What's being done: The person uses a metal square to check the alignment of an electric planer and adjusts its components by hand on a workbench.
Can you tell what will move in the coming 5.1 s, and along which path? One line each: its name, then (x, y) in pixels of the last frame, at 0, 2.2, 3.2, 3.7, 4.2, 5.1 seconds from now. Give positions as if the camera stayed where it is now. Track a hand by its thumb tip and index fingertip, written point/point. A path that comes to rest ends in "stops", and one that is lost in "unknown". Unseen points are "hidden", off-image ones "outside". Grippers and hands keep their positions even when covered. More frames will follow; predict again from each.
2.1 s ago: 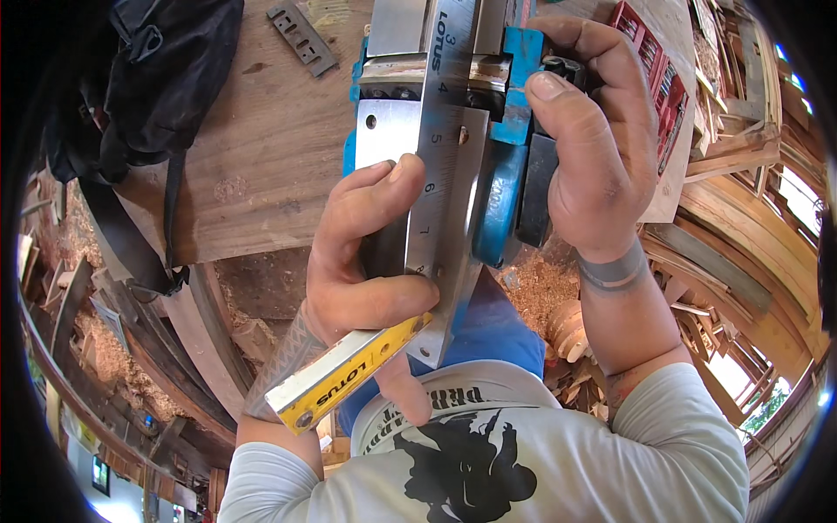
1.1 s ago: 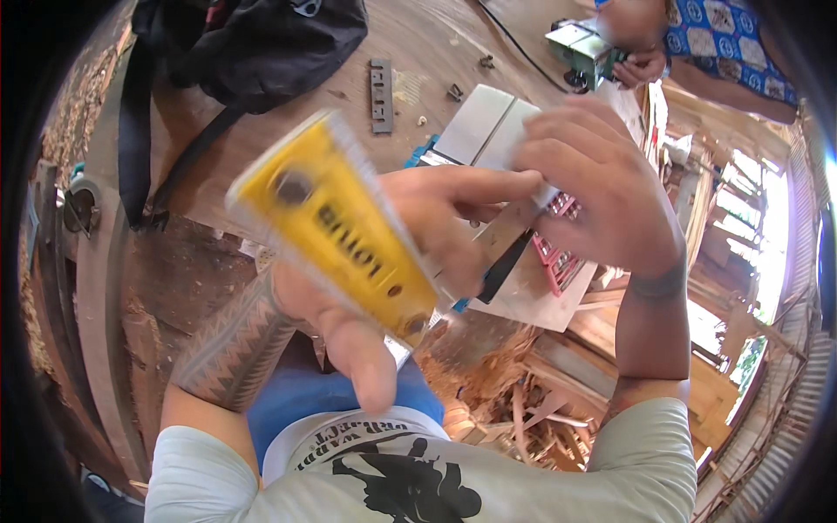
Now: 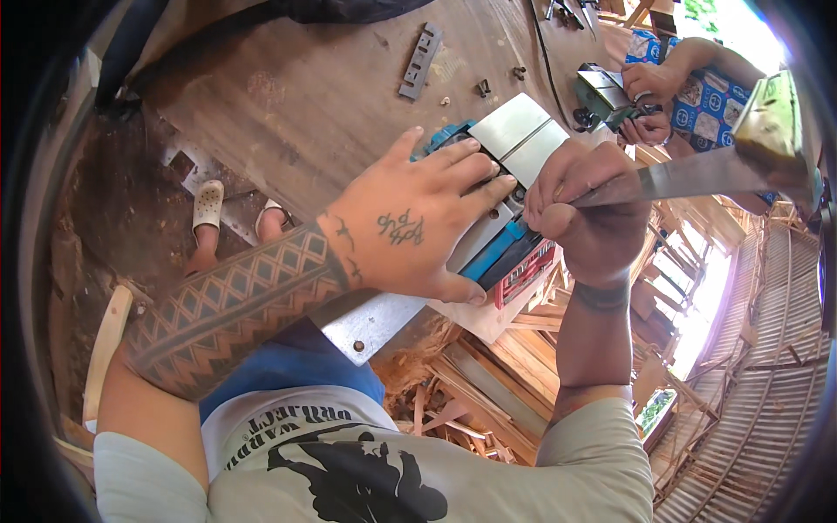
metal try square with yellow handle: (700, 174) (686, 158) (446, 203) (449, 237) (439, 247) (458, 231)
blue electric planer: (477, 235) (480, 241) (467, 204) (498, 211) stops
left hand: (468, 284)/(507, 180) (463, 272)/(510, 186) (371, 323)/(382, 273) (398, 339)/(412, 293) (408, 344)/(431, 299) (433, 324)/(475, 244)
right hand: (537, 222)/(560, 193) (576, 210)/(601, 184) (553, 203)/(541, 182) (528, 224)/(536, 195) (518, 213)/(527, 205) (519, 215)/(523, 219)

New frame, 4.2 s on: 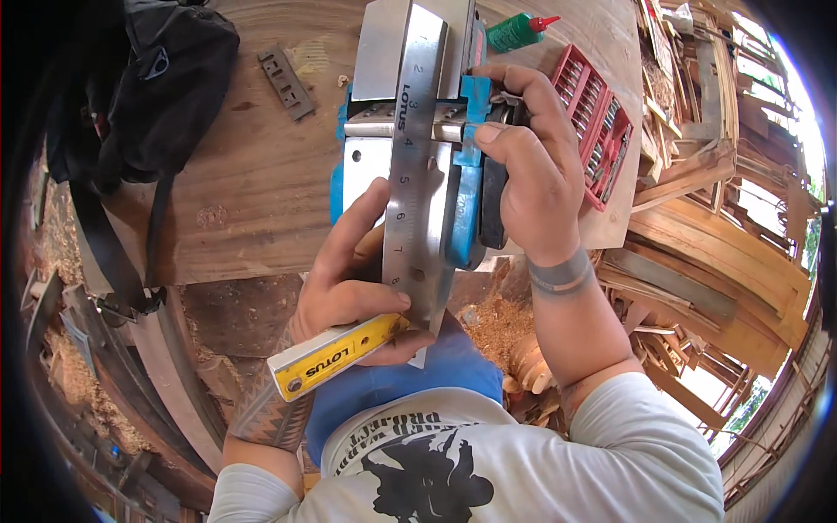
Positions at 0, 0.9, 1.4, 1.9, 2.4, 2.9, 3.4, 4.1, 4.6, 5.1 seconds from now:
metal try square with yellow handle: (407, 235) (407, 211) (410, 208) (410, 212) (412, 211) stops
left hand: (435, 345)/(412, 303) (448, 317)/(423, 217) (438, 306)/(427, 219) (442, 311)/(429, 223) (444, 320)/(429, 227) (444, 321)/(427, 228) (438, 315)/(428, 233) stops
right hand: (477, 130)/(478, 115) (479, 133)/(485, 135) (479, 137)/(481, 140) (492, 135)/(478, 106) (488, 139)/(491, 143) (490, 128)/(482, 112) (503, 139)/(489, 83) (489, 126)/(479, 118) (490, 122)/(478, 111) (492, 126)/(484, 114)

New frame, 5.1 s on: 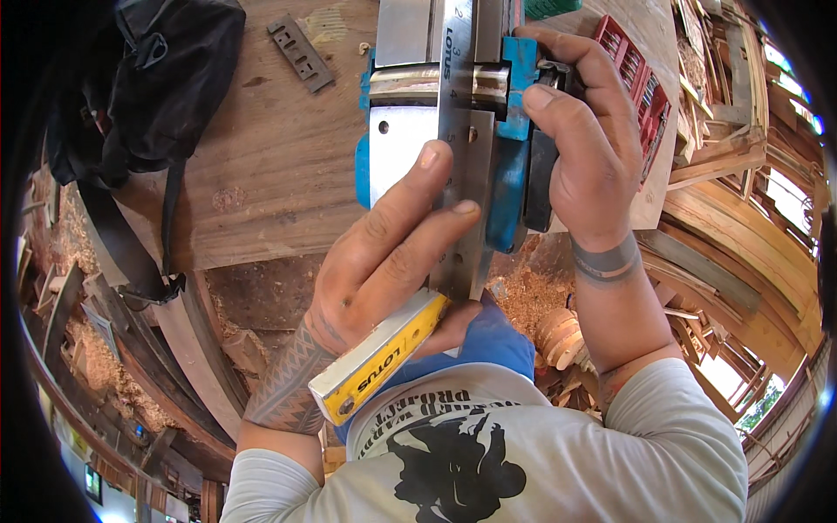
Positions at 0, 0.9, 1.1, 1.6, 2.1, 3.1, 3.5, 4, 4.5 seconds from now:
right hand: (537, 98)/(529, 84) (533, 96)/(522, 82) (532, 96)/(522, 85) (533, 93)/(523, 76) (537, 87)/(524, 63) (538, 88)/(528, 62) (535, 100)/(532, 94) (534, 102)/(528, 95) (532, 94)/(527, 86)

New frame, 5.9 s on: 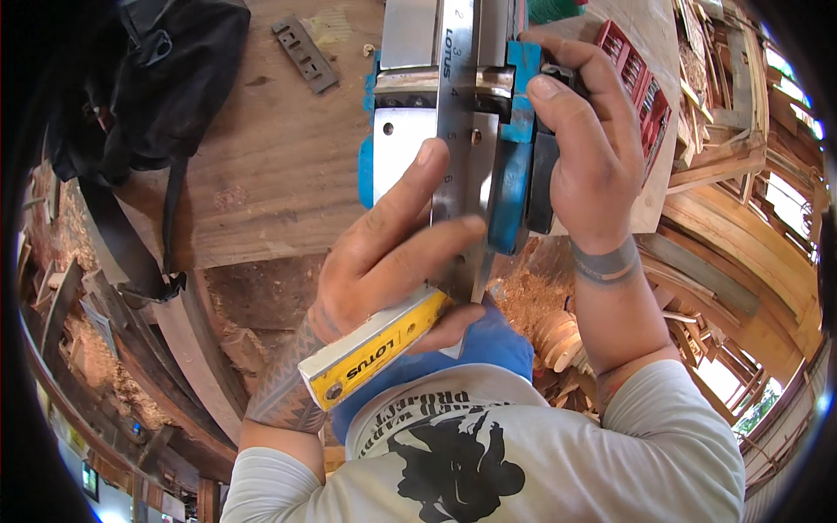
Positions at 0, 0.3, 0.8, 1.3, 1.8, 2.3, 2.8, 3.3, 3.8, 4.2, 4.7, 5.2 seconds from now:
metal try square with yellow handle: (452, 194) (410, 179) (580, 185) (749, 208) hidden hidden hidden hidden hidden (354, 275) (418, 208) (454, 208)
blue electric planer: (456, 144) (449, 153) (412, 171) (459, 173) (488, 174) (504, 162) (519, 155) (531, 147) (528, 149) (307, 260) (438, 151) (469, 121)
left hand: (480, 306)/(473, 220) (483, 295)/(478, 230) (540, 312)/(574, 280) (502, 302)/(458, 116) (545, 254)/(461, 82) (543, 227)/(466, 74) (542, 215)/(474, 82) (537, 206)/(485, 81) (536, 215)/(486, 83) (298, 436)/(357, 272) (407, 358)/(414, 299) (471, 336)/(457, 289)
right hand: (532, 93)/(526, 71) (543, 78)/(536, 52) (553, 93)/(627, 30) (586, 126)/(648, 131) (484, 124)/(626, 83) (455, 85)/(537, 67) (453, 77)/(537, 55) (444, 80)/(519, 61) (446, 79)/(528, 65) (507, 116)/(503, 67) (555, 68)/(571, 22) (554, 97)/(560, 56)

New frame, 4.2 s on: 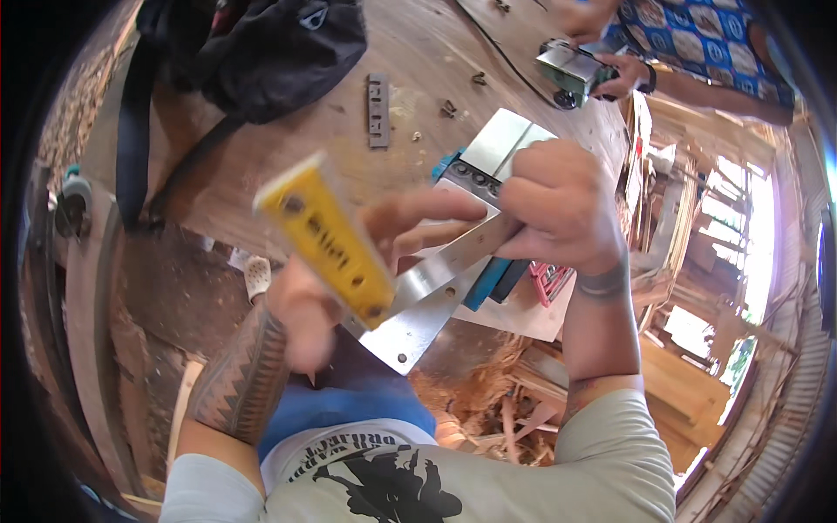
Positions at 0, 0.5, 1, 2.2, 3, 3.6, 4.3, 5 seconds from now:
metal try square with yellow handle: (418, 281) (445, 259) (438, 275) (446, 262) stops
blue electric planer: (464, 248) (494, 230) (489, 221) (498, 224) (498, 227) (496, 228) (497, 228) (487, 223)
left hand: (350, 393)/(473, 266) (414, 359)/(419, 321) (427, 372)/(434, 328) (446, 349)/(445, 308) (451, 349)/(454, 311) (451, 349)/(449, 311) (447, 356)/(446, 314) (436, 369)/(440, 317)
right hand: (509, 225)/(529, 201) (538, 206)/(555, 180) (530, 222)/(543, 200) (532, 218)/(535, 202) (529, 228)/(531, 201) (534, 229)/(535, 198) (533, 223)/(536, 199) (528, 228)/(534, 211)

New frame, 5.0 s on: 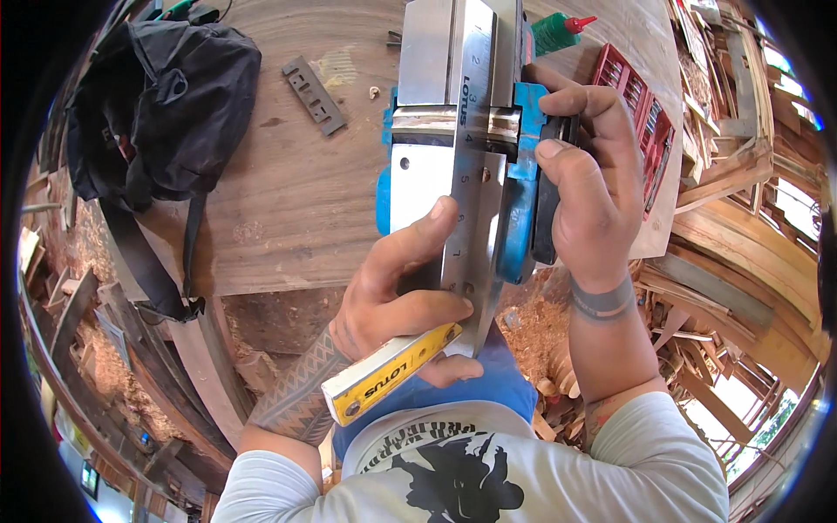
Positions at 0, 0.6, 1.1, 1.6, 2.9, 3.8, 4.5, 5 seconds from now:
right hand: (547, 147)/(545, 119) (550, 141)/(547, 106) (549, 143)/(545, 107) (550, 144)/(545, 111) (556, 149)/(545, 104) (544, 139)/(545, 103) (544, 133)/(545, 102) (545, 128)/(546, 100)

